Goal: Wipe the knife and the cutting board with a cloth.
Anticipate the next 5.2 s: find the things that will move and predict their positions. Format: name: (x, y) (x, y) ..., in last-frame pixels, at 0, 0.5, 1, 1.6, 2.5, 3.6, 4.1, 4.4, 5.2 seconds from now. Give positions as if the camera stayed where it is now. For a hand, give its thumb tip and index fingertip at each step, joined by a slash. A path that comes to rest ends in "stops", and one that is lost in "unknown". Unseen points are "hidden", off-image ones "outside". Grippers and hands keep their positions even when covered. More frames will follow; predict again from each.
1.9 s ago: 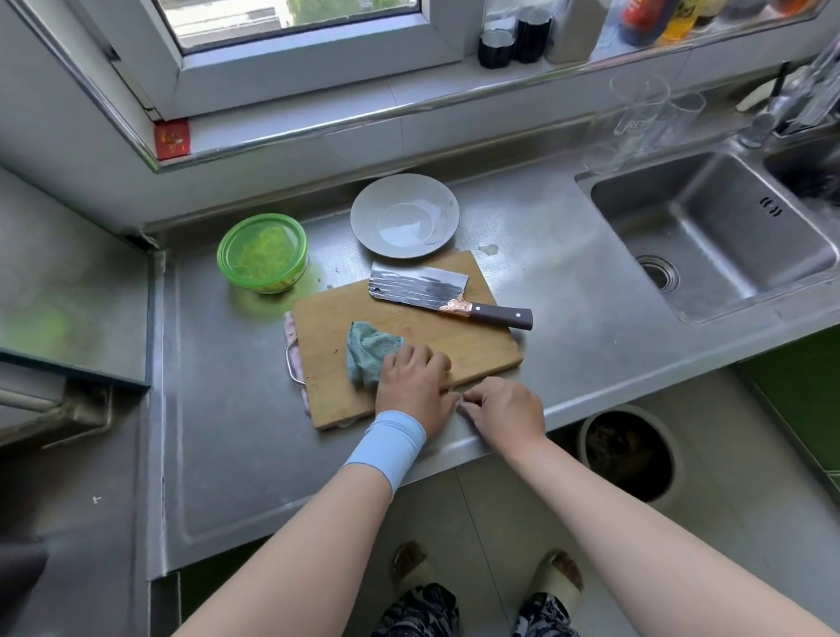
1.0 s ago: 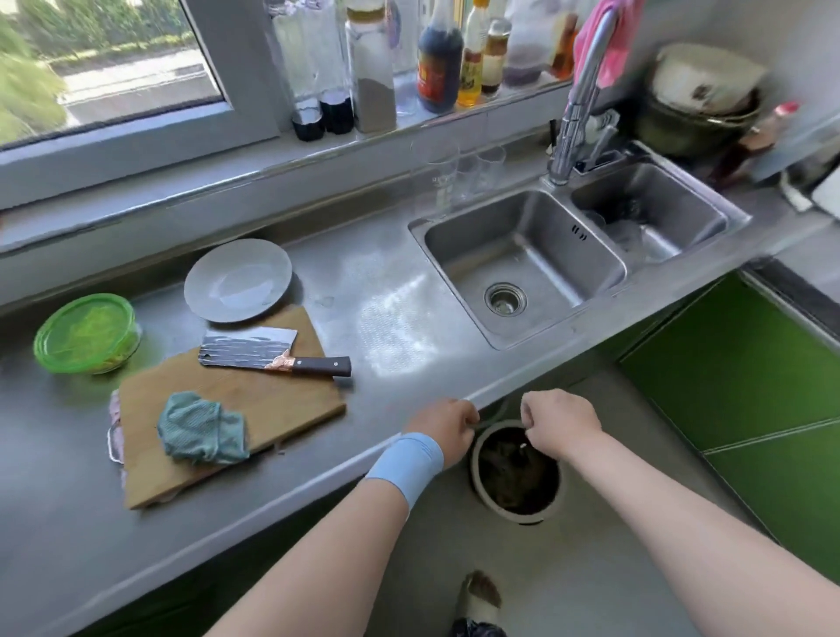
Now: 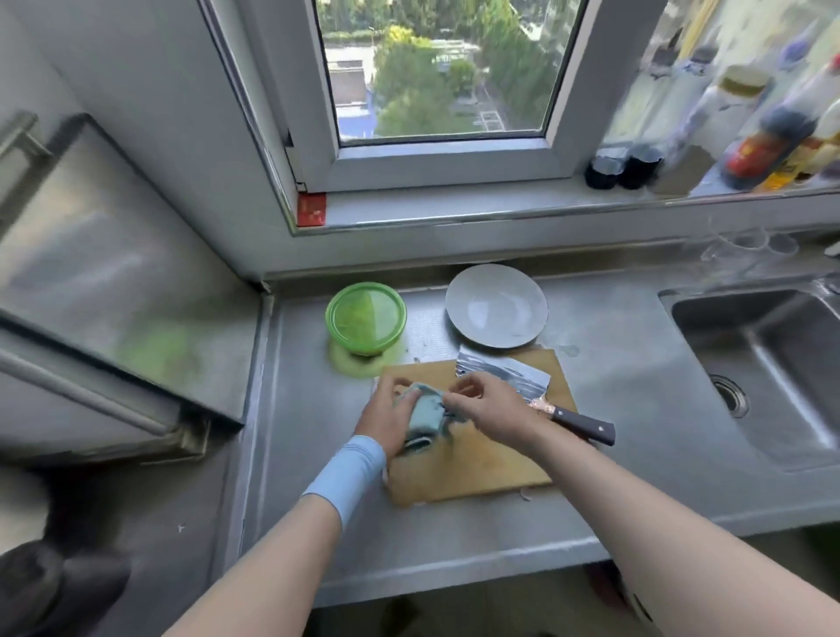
teal cleaning cloth: (425, 416) (417, 408) (413, 388) (400, 387) (430, 454) (412, 461) (345, 424) (362, 378) (411, 299)
cleaver with dark handle: (521, 390) (521, 390) (509, 382) (552, 368) (512, 372) (475, 391) stops
round container with green lid: (366, 318) (366, 318) (366, 318) (366, 318) (366, 318) (366, 318) (366, 318) (366, 318) (333, 306)
left hand: (419, 388)/(416, 384) (422, 406)/(414, 408) (429, 406)/(421, 373) (430, 373)/(420, 358) (465, 454)/(465, 443) (317, 436)/(332, 423) (291, 415)/(303, 402) (308, 346)/(312, 335) (346, 303)/(327, 275)
right hand: (446, 401)/(450, 393) (427, 379)/(422, 357) (542, 403)/(531, 384) (584, 404)/(573, 382) (540, 402)/(537, 384) (415, 465)/(405, 440) (334, 458)/(337, 458) (366, 386)/(359, 368) (410, 300)/(413, 293)

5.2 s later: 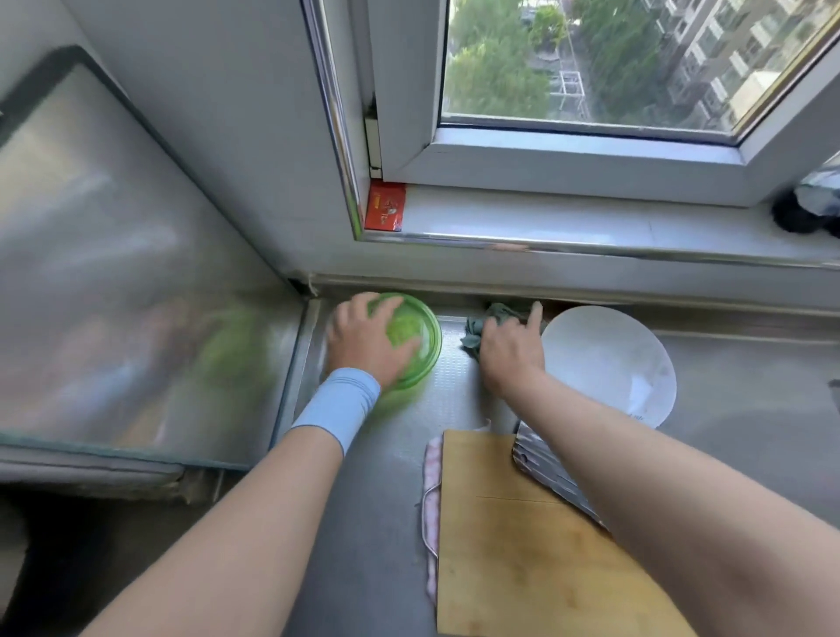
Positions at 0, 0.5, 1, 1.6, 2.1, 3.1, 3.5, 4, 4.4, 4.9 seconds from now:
teal cleaning cloth: (488, 331) (474, 349) (456, 356) (484, 329) (415, 387) (394, 431) (392, 516) (407, 620) outside outside
wooden cutting board: (545, 545) (545, 545) (545, 545) (545, 545) (545, 545) (545, 545) (577, 547) stops
round container with green lid: (396, 339) (378, 331) (379, 329) (377, 329) (367, 329) stops
left hand: (414, 341)/(395, 298) (422, 359)/(434, 328) (427, 368)/(432, 331) (433, 339)/(434, 312) (403, 349)/(411, 318) (346, 452)/(364, 420) (356, 523)/(383, 509) (349, 607)/(385, 595) outside outside
right hand: (493, 342)/(497, 331) (486, 357)/(490, 337) (474, 365)/(472, 347) (493, 347)/(492, 337) (421, 397)/(410, 373) (399, 448)/(389, 418) (391, 582)/(384, 557) outside/(388, 625) outside outside

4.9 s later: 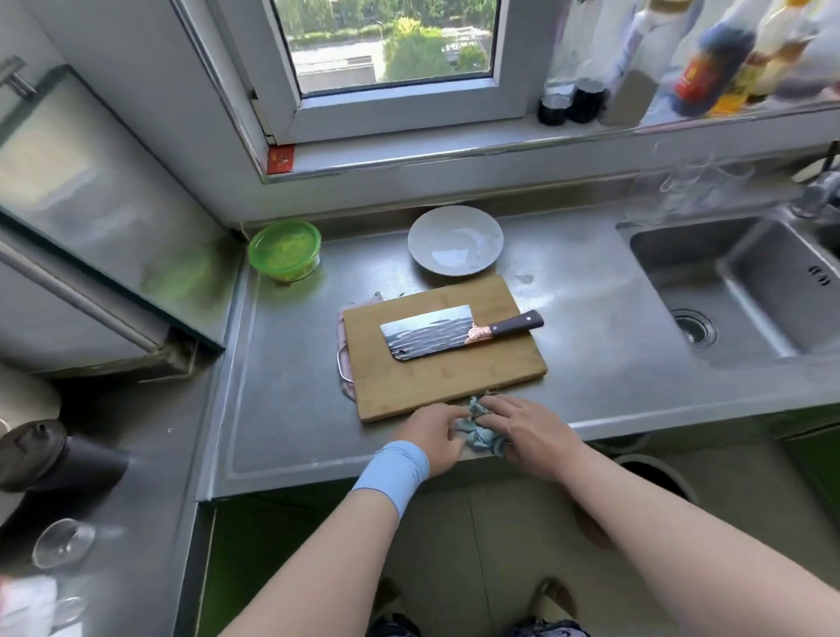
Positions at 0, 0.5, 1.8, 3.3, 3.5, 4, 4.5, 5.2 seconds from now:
teal cleaning cloth: (479, 427) (614, 398) outside (551, 254) (540, 248) (555, 280) (613, 339) (747, 440)
white plate: (455, 240) (455, 240) (455, 240) (463, 233) (439, 239) (426, 247) stops
left hand: (462, 434)/(472, 412) (606, 414)/(606, 382) (839, 461)/outside (517, 256)/(524, 239) (492, 256)/(496, 244) (540, 279)/(542, 280) (593, 341)/(593, 334) (738, 452)/(736, 427)
right hand: (500, 446)/(477, 417) (622, 428)/(601, 392) outside (559, 269)/(535, 246) (549, 258)/(528, 238) (563, 299)/(531, 289) (617, 359)/(582, 351) (756, 466)/(716, 449)

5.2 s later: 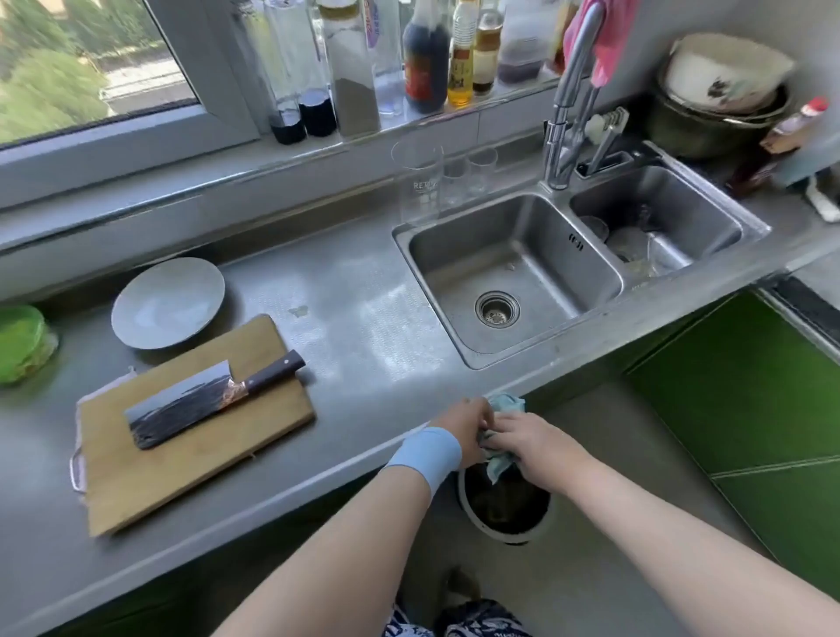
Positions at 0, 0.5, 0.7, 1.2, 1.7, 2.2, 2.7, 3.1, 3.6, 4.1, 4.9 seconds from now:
teal cleaning cloth: (500, 433) (567, 466) (597, 457) (598, 450) (593, 461) (597, 417) (325, 373) (73, 306) outside outside outside
left hand: (486, 451)/(489, 423) (548, 449)/(542, 401) (586, 468)/(579, 409) (564, 400)/(570, 418) (593, 369)/(607, 386) (569, 402)/(544, 390) (298, 319)/(311, 282) (11, 257)/(9, 199) outside outside outside
right hand: (513, 455)/(481, 447) (586, 445)/(557, 416) (610, 447)/(608, 439) (623, 435)/(617, 433) (610, 443)/(601, 431) (555, 318)/(560, 323) (348, 276)/(382, 294) (116, 348)/(125, 346) (26, 259)/(27, 245) (2, 187)/(39, 193) outside/(28, 219)

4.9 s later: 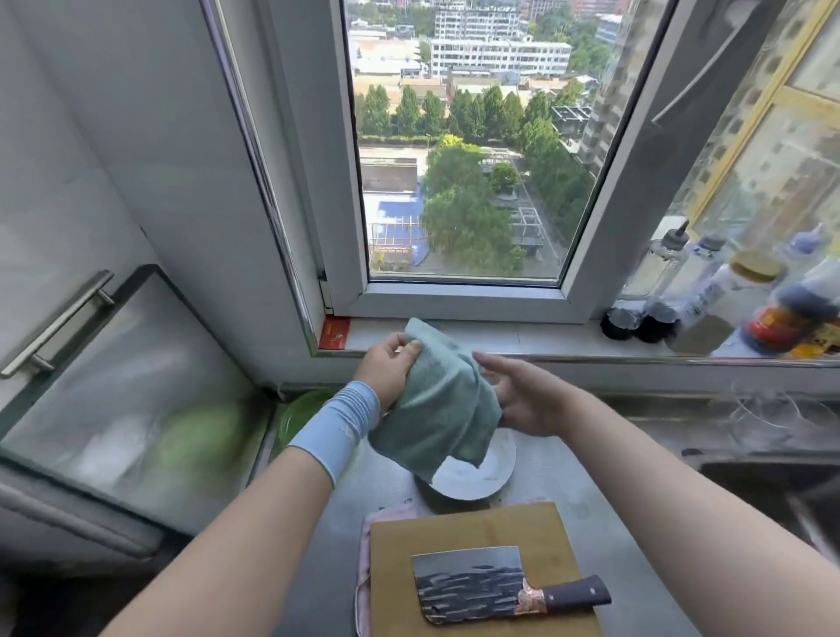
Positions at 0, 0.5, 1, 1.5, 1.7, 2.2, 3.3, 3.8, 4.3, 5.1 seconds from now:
teal cleaning cloth: (437, 401) (453, 406) (446, 347) (448, 339) (440, 338) (453, 335) stops
wooden cutting board: (479, 584) (479, 584) (479, 584) (479, 584) (479, 584) (479, 584) (479, 584) (477, 601) (470, 604) (470, 604)
round container with green lid: (302, 420) (302, 420) (302, 420) (302, 420) (302, 420) (323, 424) (420, 428) stops
white plate: (472, 466) (472, 466) (472, 466) (472, 466) (472, 466) (472, 466) (508, 445) stops
left hand: (418, 343)/(424, 351) (430, 394)/(425, 398) (422, 356)/(422, 334) (426, 346)/(422, 330) (424, 340)/(417, 323) (295, 442)/(279, 412) (366, 476)/(353, 463) (383, 541)/(370, 531) (368, 509)/(371, 501) (381, 500)/(386, 503)
right hand: (463, 367)/(454, 378) (467, 398)/(480, 397) (486, 356)/(475, 336) (482, 344)/(463, 319) (479, 346)/(455, 333) (449, 457)/(438, 438) (535, 490)/(543, 473) (552, 558)/(565, 544) (489, 552)/(478, 538) (446, 495)/(444, 501)

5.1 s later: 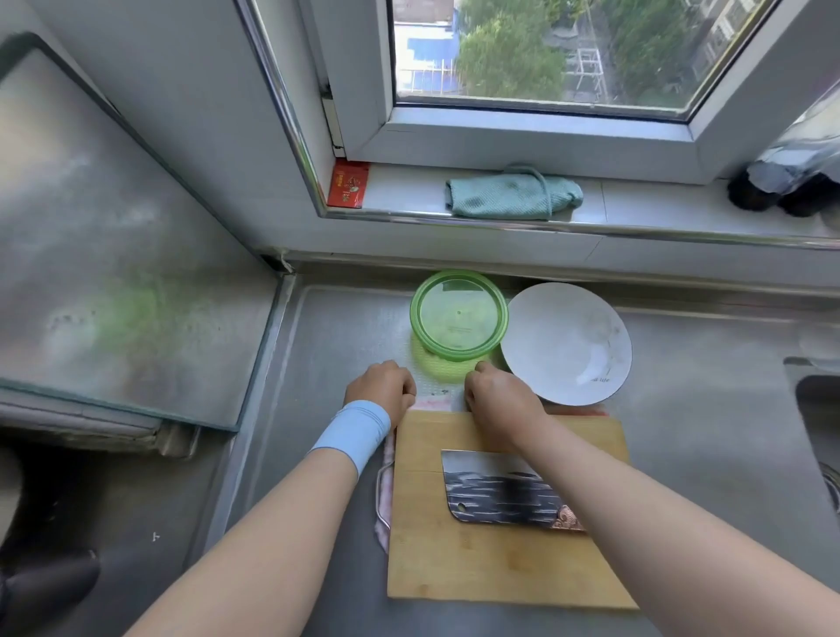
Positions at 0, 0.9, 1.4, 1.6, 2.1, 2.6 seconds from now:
left hand: (406, 393)/(412, 396) (386, 384)/(389, 373) (716, 513)/(722, 510) outside outside outside
right hand: (482, 392)/(480, 398) (461, 376)/(456, 373) (744, 532)/(746, 531) outside outside outside

